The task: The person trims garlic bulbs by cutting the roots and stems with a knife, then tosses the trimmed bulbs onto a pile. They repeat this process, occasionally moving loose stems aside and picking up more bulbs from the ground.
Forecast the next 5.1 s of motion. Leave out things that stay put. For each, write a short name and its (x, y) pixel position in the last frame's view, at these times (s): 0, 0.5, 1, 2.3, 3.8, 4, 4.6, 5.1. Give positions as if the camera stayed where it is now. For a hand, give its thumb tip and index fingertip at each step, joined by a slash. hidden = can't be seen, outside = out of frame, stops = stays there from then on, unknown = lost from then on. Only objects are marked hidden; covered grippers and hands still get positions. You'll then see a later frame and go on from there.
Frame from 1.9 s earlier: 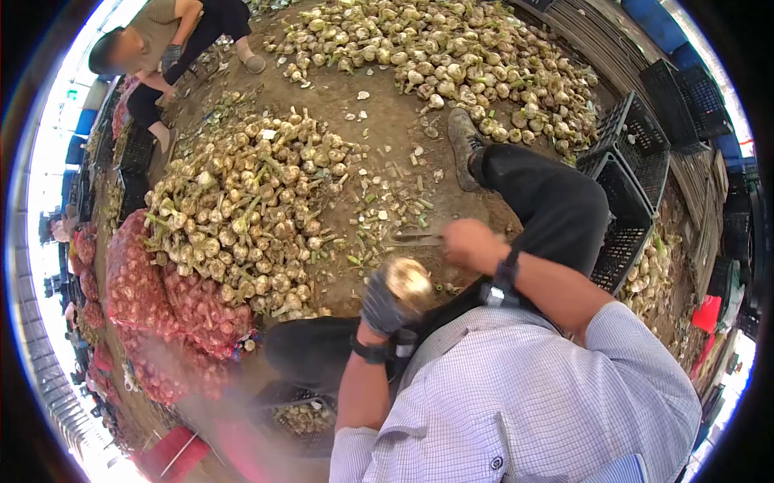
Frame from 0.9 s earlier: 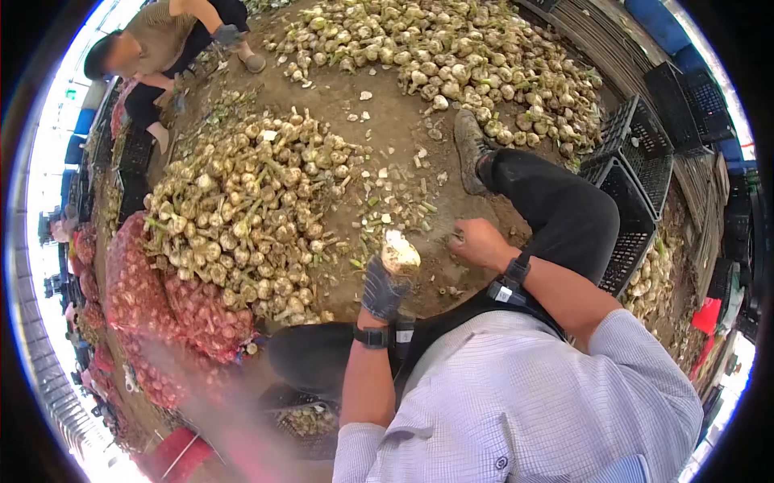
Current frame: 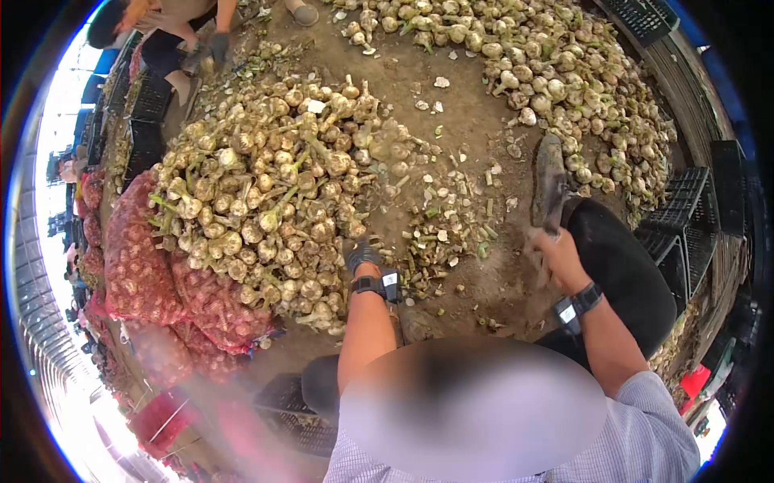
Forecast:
broad-bladed knife: (554, 208) (526, 220) (552, 265) (555, 306) (517, 295) (511, 297) (531, 297) (508, 363)
garlic bulb: (356, 232) (378, 208) (523, 321) (532, 353) hidden hidden hidden hidden
garlic bulb: hidden hidden hidden hidden hidden (325, 227) (481, 300) (471, 390)
left hand: (366, 235)/(361, 248) (379, 223)/(383, 223) (532, 338)/(527, 304) (522, 355)/(515, 325) (344, 234)/(323, 234) (339, 228)/(314, 227) (474, 300)/(481, 279) (481, 384)/(487, 365)
right hand: (535, 231)/(533, 230) (514, 248)/(516, 245) (535, 310)/(530, 291) (528, 351)/(535, 335) (520, 307)/(529, 301) (516, 308)/(525, 303) (531, 316)/(534, 303) (523, 371)/(529, 355)

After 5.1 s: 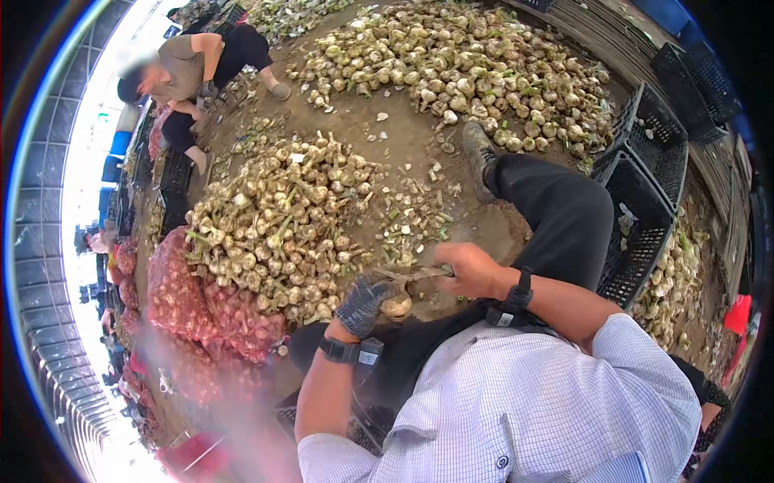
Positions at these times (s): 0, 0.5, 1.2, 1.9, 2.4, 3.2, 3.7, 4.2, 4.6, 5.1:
broad-bladed knife: (418, 273) (447, 258) (412, 225) (412, 283) (414, 279) (453, 241) (442, 252) (433, 212) (439, 198) (428, 267)
garlic bulb: (395, 303) (397, 302) (410, 271) (406, 268) (402, 269) (471, 104) hidden hidden hidden hidden
garlic bulb: hidden hidden hidden hidden hidden hidden (315, 265) (368, 243) (422, 241) (413, 260)
left hand: (400, 294)/(404, 280) (400, 290)/(400, 275) (425, 282)/(412, 257) (419, 285)/(418, 272) (414, 287)/(416, 274) (384, 212)/(377, 209) (331, 262)/(321, 270) (360, 239)/(361, 241) (424, 262)/(416, 245) (433, 276)/(430, 267)
right hand: (437, 280)/(439, 266) (462, 269)/(463, 259) (412, 260)/(418, 256) (434, 285)/(437, 269) (433, 281)/(434, 268) (460, 253)/(471, 250) (445, 259)/(457, 257) (436, 234)/(444, 237) (427, 235)/(431, 234) (452, 276)/(453, 262)

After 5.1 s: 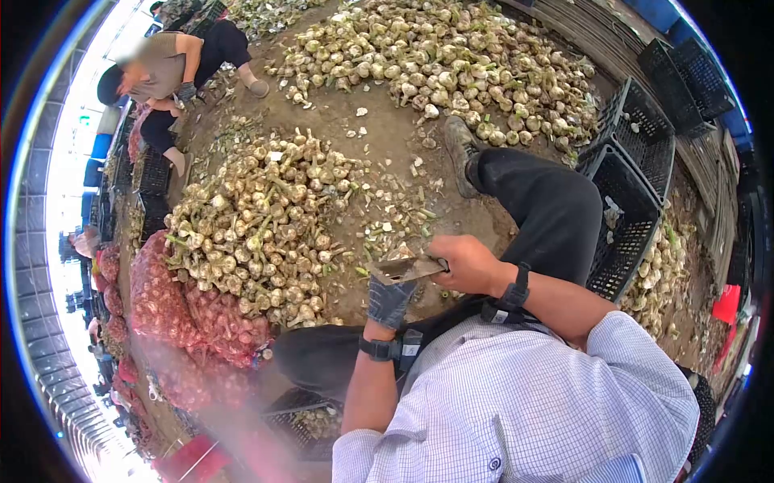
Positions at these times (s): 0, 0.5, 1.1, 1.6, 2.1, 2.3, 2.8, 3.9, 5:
broad-bladed knife: (411, 268) (443, 241) (400, 235) (413, 246) (430, 241) (434, 226) (432, 242) (384, 264) (390, 287)
garlic bulb: (395, 260) (384, 262) (383, 268) (401, 267) (369, 283) (377, 185) hidden hidden hidden
garlic bulb: hidden hidden hidden hidden hidden hidden (339, 209) (278, 337) (369, 332)
left hand: (416, 276)/(413, 267) (407, 271)/(400, 261) (403, 275)/(394, 257) (412, 277)/(406, 266) (363, 261)/(377, 261) (369, 197)/(374, 188) (350, 219)/(338, 214) (282, 338)/(282, 322) (377, 332)/(370, 313)
right hand: (437, 276)/(437, 261) (449, 251)/(451, 242) (404, 258)/(412, 241) (402, 262)/(409, 249) (444, 254)/(454, 249) (439, 241)/(450, 241) (432, 247)/(445, 247) (391, 290)/(397, 280) (399, 310)/(410, 301)

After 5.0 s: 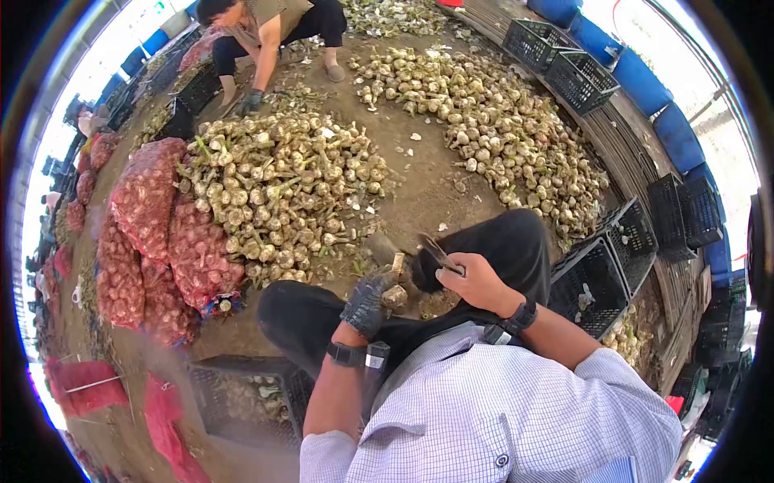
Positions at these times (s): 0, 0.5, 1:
broad-bladed knife: (438, 254) (433, 259) (405, 226)
garlic bulb: (393, 293) (370, 297) (400, 261)
left hand: (402, 295)/(402, 276) (376, 293)/(377, 278) (400, 280)/(390, 253)
right hand: (440, 274)/(446, 275) (442, 272)/(447, 266) (398, 259)/(400, 253)

